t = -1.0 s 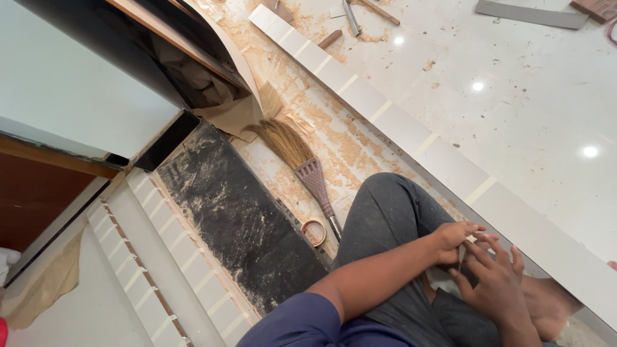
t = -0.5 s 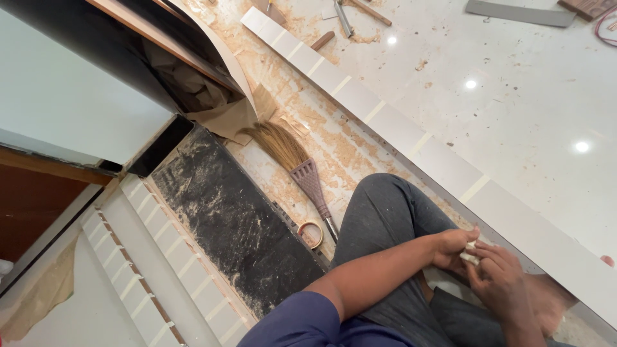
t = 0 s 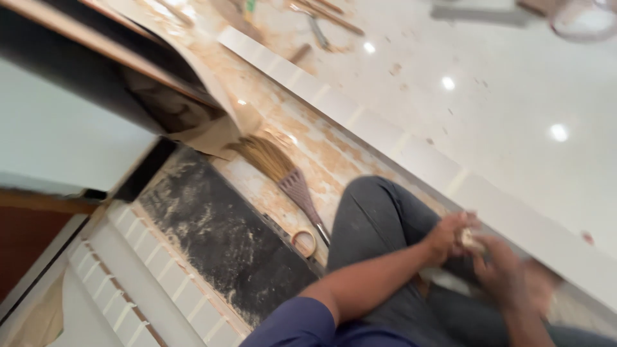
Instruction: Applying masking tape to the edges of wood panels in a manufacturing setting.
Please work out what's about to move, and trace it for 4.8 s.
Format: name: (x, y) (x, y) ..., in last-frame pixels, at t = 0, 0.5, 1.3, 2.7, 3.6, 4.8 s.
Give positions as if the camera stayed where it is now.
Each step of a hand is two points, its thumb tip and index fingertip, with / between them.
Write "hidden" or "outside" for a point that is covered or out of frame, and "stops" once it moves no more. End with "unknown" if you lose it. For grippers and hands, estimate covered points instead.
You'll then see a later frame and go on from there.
long white laminated plywood panel: (443, 171) (443, 171) (494, 214) (496, 211) (502, 206) (521, 231)
strip of masking tape: (457, 181) (457, 181) (525, 239) (521, 233) (510, 236) (470, 259)
strip of masking tape: (400, 145) (400, 145) (445, 173) (451, 175) (454, 176) (464, 184)
left hand: (468, 219)/(479, 223) (417, 189)/(426, 186) (394, 156)/(422, 155) (399, 150)/(413, 150) (425, 155)/(432, 166) (478, 247)/(474, 243)
right hand: (470, 251)/(474, 238) (464, 246)/(494, 216) (534, 269)/(559, 275) (549, 236)/(539, 231) (515, 266)/(516, 268) (557, 292)/(596, 255)

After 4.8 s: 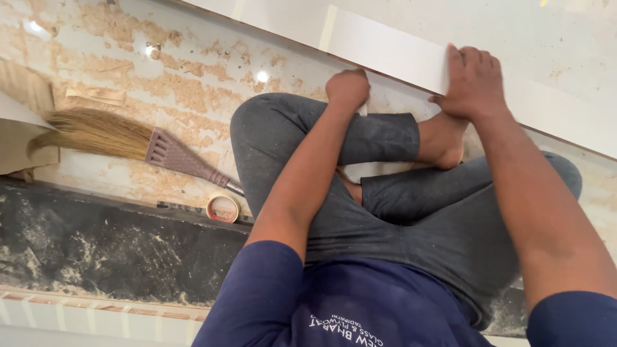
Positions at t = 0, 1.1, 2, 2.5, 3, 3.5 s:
long white laminated plywood panel: (395, 55) (392, 63) (398, 64) (392, 70) (392, 70) (388, 88)
crumpled wad of masking tape: hidden (308, 61) (311, 60) (377, 97) (322, 71) (258, 40)
strip of masking tape: (362, 108) (302, 36) (308, 31) hidden hidden hidden
strip of masking tape: (328, 27) (405, 68) (411, 72) (392, 112) (375, 125) hidden
left hand: (364, 90)/(360, 88) (280, 31)/(289, 25) (287, 29)/(295, 21) (381, 94)/(372, 104) (364, 104)/(365, 104) (265, 38)/(275, 51)
right hand: (434, 98)/(456, 46) (420, 65)/(433, 40) (427, 48)/(431, 51) (392, 130)/(395, 131) (387, 91)/(394, 92) (351, 41)/(348, 40)

